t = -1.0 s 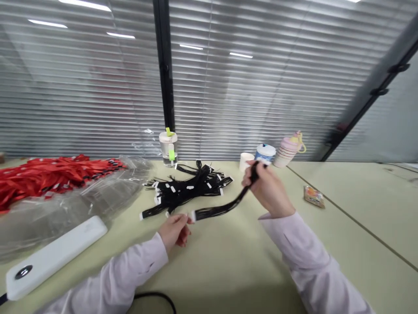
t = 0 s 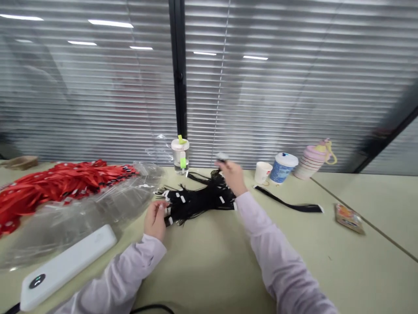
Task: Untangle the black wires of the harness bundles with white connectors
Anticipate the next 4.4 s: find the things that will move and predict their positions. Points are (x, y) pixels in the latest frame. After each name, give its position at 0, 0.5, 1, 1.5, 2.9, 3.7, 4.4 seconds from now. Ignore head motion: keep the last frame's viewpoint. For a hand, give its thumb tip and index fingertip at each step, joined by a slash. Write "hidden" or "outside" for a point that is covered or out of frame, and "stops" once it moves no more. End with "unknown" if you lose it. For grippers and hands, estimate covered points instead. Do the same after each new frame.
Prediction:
black wire harness with white connectors: (219, 173) (271, 183) (293, 206) (293, 206) hidden hidden hidden
black wire harness with white connectors: hidden hidden hidden (257, 187) (312, 164) (300, 204) (300, 204)
left hand: (162, 206)/(165, 205) (182, 220)/(181, 211) (168, 219)/(170, 214) (179, 211)/(180, 198) (197, 208)/(194, 195) (186, 204)/(187, 195) (176, 180)/(177, 183)
right hand: (220, 163)/(218, 162) (306, 152)/(295, 151) (225, 193)/(223, 181) (257, 175)/(247, 168) (310, 151)/(300, 149) (241, 189)/(252, 198) (298, 178)/(296, 180)

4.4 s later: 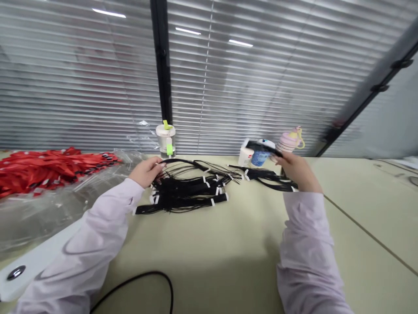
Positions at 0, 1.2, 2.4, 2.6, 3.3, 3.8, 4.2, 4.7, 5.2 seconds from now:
black wire harness with white connectors: (266, 149) (267, 175) hidden hidden hidden hidden hidden hidden hidden
black wire harness with white connectors: hidden hidden (177, 181) (180, 182) (234, 165) (225, 164) (225, 168) (238, 173) (260, 174)
left hand: (165, 165)/(165, 169) (149, 182)/(147, 178) (154, 186)/(147, 183) (163, 185)/(155, 183) (168, 168)/(165, 171) (190, 178)/(187, 180) (188, 178)/(184, 183) (186, 177)/(183, 182) (160, 177)/(167, 175)
right hand: (275, 159)/(274, 160) (183, 195)/(186, 188) unknown

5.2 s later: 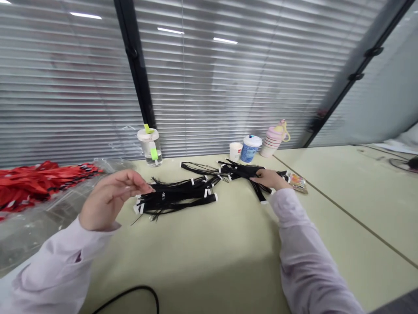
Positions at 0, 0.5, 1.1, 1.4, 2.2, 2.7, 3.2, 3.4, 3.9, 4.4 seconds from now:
black wire harness with white connectors: (248, 171) (246, 155) (248, 169) hidden hidden hidden hidden hidden hidden hidden
black wire harness with white connectors: hidden hidden (176, 188) (181, 167) (223, 144) (251, 169) (254, 170) (254, 170) hidden hidden
black wire harness with loose ends: (199, 168) (199, 168) (199, 168) (199, 168) (199, 168) (199, 168) (199, 168) (199, 168) (195, 169) (252, 128)
left hand: (133, 187)/(141, 184) (107, 161)/(117, 169) (156, 199)/(156, 196) (132, 178)/(131, 175) (172, 195)/(166, 176) (156, 191)/(159, 186) (144, 202)/(148, 202) (143, 207)/(147, 207) (152, 196)/(155, 192) (155, 200)/(158, 194)
right hand: (252, 175)/(254, 174) (255, 164)/(258, 160) (198, 191)/(202, 189) (215, 169)/(214, 171) (258, 151)/(259, 155) (268, 160)/(270, 155) (209, 212)/(205, 197) (215, 192)/(213, 187) (196, 161)/(197, 158) (265, 118)/(246, 131)

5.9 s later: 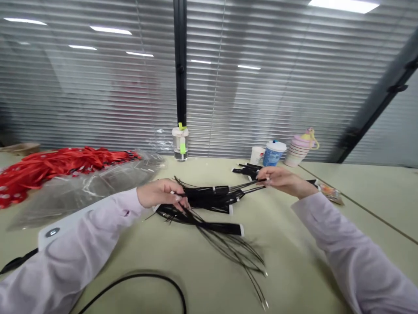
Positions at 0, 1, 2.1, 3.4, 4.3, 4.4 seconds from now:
black wire harness with loose ends: (209, 222) (224, 250) (220, 244) (225, 253) (227, 260) (225, 261)
left hand: (184, 200)/(185, 202) (209, 206)/(202, 217) (198, 204)/(197, 218) (198, 215)/(200, 226) (200, 221)/(204, 228) (200, 223)/(205, 227)
right hand: (268, 180)/(259, 179) (224, 196)/(224, 196) (230, 205)/(244, 200) (207, 233)/(218, 243) (206, 234)/(213, 245) (207, 233)/(214, 244)

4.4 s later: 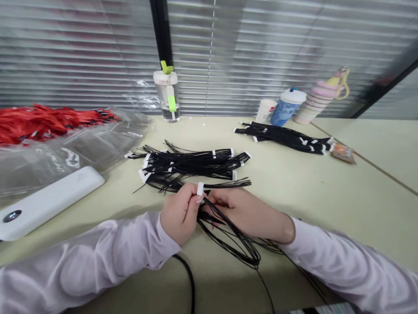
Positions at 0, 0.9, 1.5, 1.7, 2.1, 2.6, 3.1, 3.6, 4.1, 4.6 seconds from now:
black wire harness with loose ends: (230, 235) (227, 216) (231, 231) (232, 236) (234, 242) (235, 242) (232, 250) (229, 227) (233, 226) (230, 220)
left hand: (199, 196)/(204, 200) (194, 176)/(198, 189) (200, 185)/(202, 199) (202, 187)/(204, 203) (205, 192)/(206, 208) (207, 194)/(208, 210) (210, 192)/(207, 214) (201, 182)/(202, 199) (200, 183)/(201, 195) (198, 179)/(200, 195)
right hand: (208, 208)/(216, 218) (321, 135)/(312, 129) (236, 186)/(229, 181) (226, 191)/(216, 193) (222, 193)/(220, 188) (223, 192)/(223, 195) (225, 211)/(230, 221) (233, 188)/(234, 185) (222, 207)/(234, 218) (246, 188)/(248, 195)

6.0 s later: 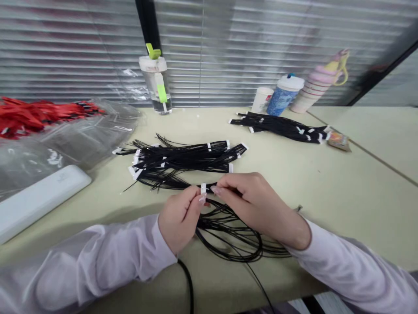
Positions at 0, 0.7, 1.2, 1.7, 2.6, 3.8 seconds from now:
black wire harness with loose ends: (230, 234) (224, 206) (227, 216) (231, 226) (231, 231) (230, 233)
left hand: (204, 194)/(204, 209) (187, 172)/(193, 186) (192, 175)/(197, 189) (195, 184)/(197, 199) (196, 189)/(199, 200) (199, 183)/(203, 200)
right hand: (218, 188)/(224, 200) (246, 192)/(246, 195) (255, 204)/(257, 222) (227, 206)/(236, 217) (214, 216)/(226, 227) (226, 184)/(215, 180)

